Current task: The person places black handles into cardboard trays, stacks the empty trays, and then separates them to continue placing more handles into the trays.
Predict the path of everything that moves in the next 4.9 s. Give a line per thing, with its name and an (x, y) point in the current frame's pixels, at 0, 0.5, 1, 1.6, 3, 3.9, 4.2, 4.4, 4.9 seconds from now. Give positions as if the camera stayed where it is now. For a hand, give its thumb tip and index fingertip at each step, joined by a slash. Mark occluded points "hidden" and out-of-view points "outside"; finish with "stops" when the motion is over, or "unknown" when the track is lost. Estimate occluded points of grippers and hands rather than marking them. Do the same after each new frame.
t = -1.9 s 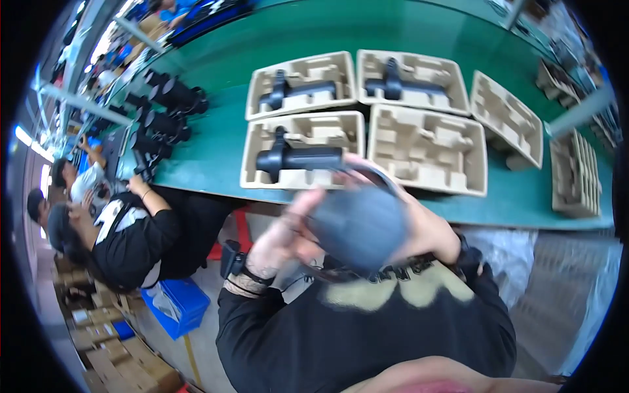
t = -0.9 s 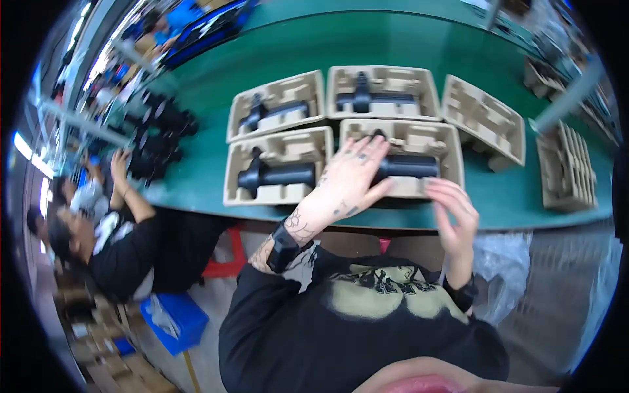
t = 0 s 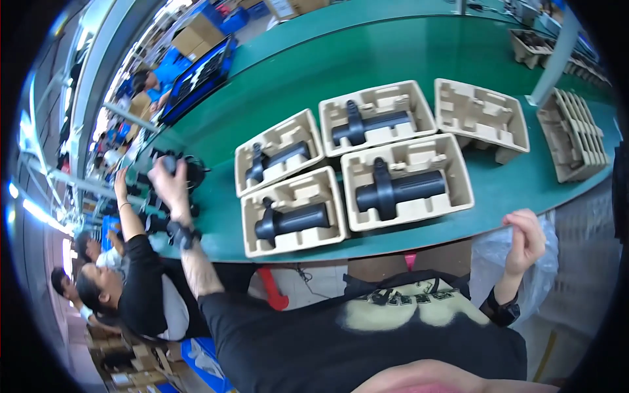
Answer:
black handle: (398, 191) (398, 191) (398, 191) (398, 191) (398, 191) (398, 191) (398, 191) (398, 191) (343, 102)
black handle: (181, 171) (397, 233) (481, 103) (463, 99) (485, 59) (535, 57) stops
black handle: (275, 160) (275, 160) (275, 160) (269, 139) (330, 79) (411, 50) (450, 51) stops
black handle: (368, 126) (368, 126) (368, 126) (368, 126) (417, 58) (490, 50) (505, 51) stops
molded cardboard tray: (278, 153) (278, 153) (278, 153) (282, 133) (335, 80) (410, 54) (438, 52) stops
molded cardboard tray: (376, 118) (376, 118) (376, 118) (376, 118) (422, 57) (491, 53) (511, 55) stops
molded cardboard tray: (293, 212) (293, 212) (293, 212) (293, 212) (293, 212) (293, 212) (293, 212) (293, 212) (264, 131)
molded cardboard tray: (407, 183) (407, 183) (407, 183) (407, 183) (407, 183) (407, 183) (407, 183) (407, 183) (348, 98)
molded cardboard tray: (482, 115) (482, 115) (482, 115) (480, 98) (489, 58) (538, 60) stops
left hand: (182, 163)/(165, 157) (376, 142)/(395, 155) (302, 101)/(300, 113) (329, 120)/(318, 130) (388, 62)/(377, 64) (478, 49)/(471, 44) (353, 108)/(317, 140) (342, 186)/(323, 204) (303, 104)/(293, 108)
right hand: (516, 224)/(514, 212) (405, 253)/(395, 242) (492, 116)/(482, 84) (471, 121)/(459, 107) (492, 79)/(488, 64) (501, 121)/(499, 115) (502, 122)/(500, 118) (498, 122)/(496, 116) (503, 127)/(501, 124)

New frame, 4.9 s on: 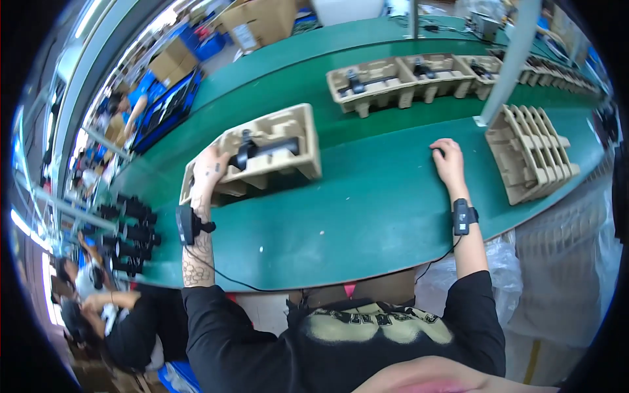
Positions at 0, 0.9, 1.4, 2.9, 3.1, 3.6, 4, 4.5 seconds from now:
black handle: (263, 150) (300, 108) stops
molded cardboard tray: (200, 181) (239, 137) stops
molded cardboard tray: (268, 146) (307, 106) stops
molded cardboard tray: (511, 157) (515, 157) (391, 178) (321, 190) (295, 208) (289, 211) (251, 210) (194, 233)
molded cardboard tray: (530, 153) (531, 149) (417, 174) (354, 185) (357, 195) (345, 200) (361, 184) (344, 189)
molded cardboard tray: (542, 150) (544, 148) (442, 173) (381, 186) (408, 188) (382, 194) (388, 178) (369, 181)
left hand: (233, 154)/(226, 157) (330, 249)/(340, 230) (403, 231)/(399, 216) (338, 236)/(330, 229) (333, 265)/(327, 250) (324, 261)/(318, 254) (271, 253)/(265, 244) (238, 229)/(229, 218)
right hand: (439, 151)/(436, 149) (527, 168)/(534, 155) (421, 226)/(425, 209) (420, 191)/(410, 206) (434, 203)/(424, 210) (434, 200)/(420, 210) (446, 184)/(433, 192) (430, 183)/(420, 195)

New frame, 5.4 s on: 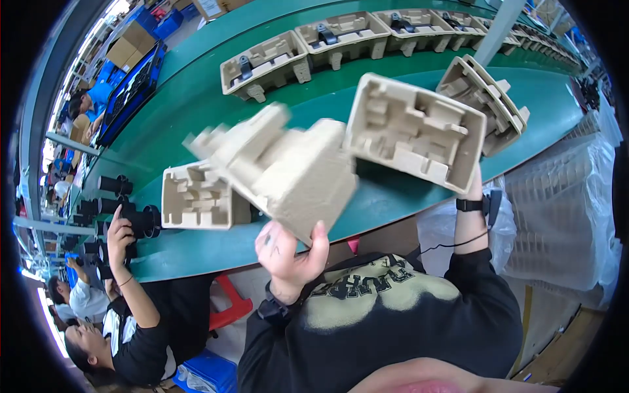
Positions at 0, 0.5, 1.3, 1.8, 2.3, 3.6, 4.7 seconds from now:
molded cardboard tray: (199, 196) (199, 196) (199, 196) (182, 187) (189, 176) stops
molded cardboard tray: (280, 172) (287, 125) (281, 125) stops
molded cardboard tray: (416, 132) (403, 125) (394, 99) (368, 93) (392, 95) stops
molded cardboard tray: (478, 105) (478, 105) (478, 105) (478, 105) (518, 128) (467, 152) (498, 157)
molded cardboard tray: (501, 97) (501, 97) (501, 97) (501, 97) (519, 139) (520, 181) (524, 171)
left hand: (325, 213)/(313, 218) (346, 123)/(333, 129) (214, 196)/(204, 184) (226, 162)/(218, 160) (386, 195)/(400, 175) (476, 183)/(472, 161) (470, 201)/(486, 184)
right hand: (469, 126)/(456, 124) (445, 169)/(434, 159) (436, 114)/(421, 106) (429, 105)/(418, 81) (536, 128)/(534, 100) (516, 204)/(541, 179) (501, 216)/(518, 197)

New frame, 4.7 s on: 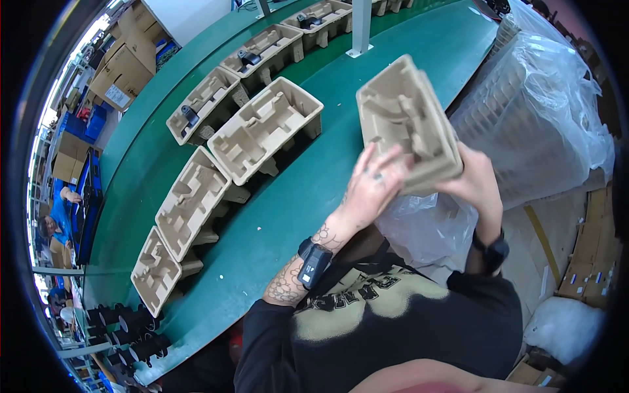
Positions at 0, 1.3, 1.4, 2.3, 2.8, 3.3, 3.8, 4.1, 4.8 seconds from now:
molded cardboard tray: (403, 124) (405, 100) (415, 98) (450, 107) (412, 84) (150, 284) (141, 322) (147, 301) (170, 309)
molded cardboard tray: (435, 123) (435, 100) (445, 103) (484, 127) (499, 114) (191, 252) (176, 288) (175, 279) (214, 253)
left hand: (394, 183)/(399, 160) (351, 173)/(346, 153) (363, 158)/(355, 138) (449, 124)/(437, 135) (475, 116)/(448, 126) (167, 358)/(172, 352) (188, 362)/(175, 345) (183, 362)/(163, 348) (249, 362)/(235, 349)
right hand: (437, 179)/(448, 149) (433, 131)/(452, 108) (431, 140)/(449, 115) (456, 185)/(478, 165) (456, 167)/(485, 144) (260, 316)/(235, 309) (250, 334)/(213, 329) (240, 316)/(206, 306) (287, 308)/(258, 306)

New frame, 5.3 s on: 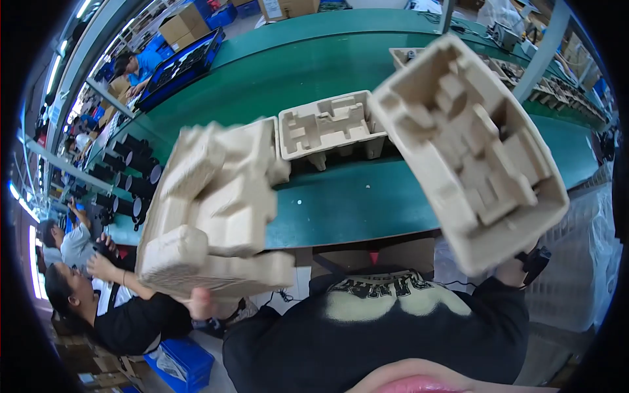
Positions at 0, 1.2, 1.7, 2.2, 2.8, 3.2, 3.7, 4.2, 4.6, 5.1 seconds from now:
molded cardboard tray: (211, 211) (252, 213) stops
molded cardboard tray: (470, 152) (376, 202) (348, 178) stops
black handle: hidden hidden (150, 223) (150, 223) (186, 153) (236, 139) (239, 146) stops
black handle: (175, 177) (175, 177) (175, 177) (175, 177) (176, 176) (176, 176) (177, 175) (171, 99) (322, 113) (328, 125)
left hand: (211, 272)/(217, 241) (301, 189)/(295, 201) (238, 206)/(234, 195) (171, 206)/(149, 200) (210, 150)/(217, 102) (223, 134)/(223, 105) (160, 150)/(142, 143) (199, 85)/(173, 62) (358, 117)/(360, 78) (321, 125)/(319, 108)
right hand: (517, 198)/(510, 178) (431, 218)/(445, 202) (402, 212)/(405, 208) (450, 188)/(450, 182) (438, 183)/(436, 180) (441, 193)/(440, 191) (434, 190)/(432, 189) (428, 191)/(426, 190) (424, 193)/(422, 192) (422, 193)/(419, 192)

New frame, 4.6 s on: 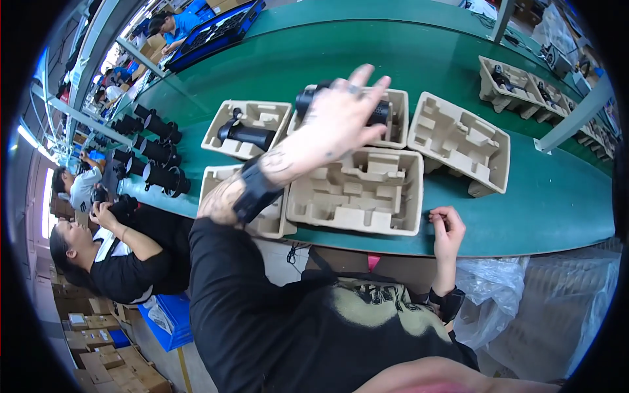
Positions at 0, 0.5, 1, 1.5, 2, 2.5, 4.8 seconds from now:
black handle: (339, 106) (350, 118) (339, 100) (349, 113) (346, 120) (308, 126) (308, 126)
left hand: (376, 119)/(383, 74) (336, 119)/(338, 99) (321, 97)/(310, 68) (337, 130)/(334, 92) (331, 121)/(325, 94) (152, 160)/(129, 172) (189, 205)/(188, 184)

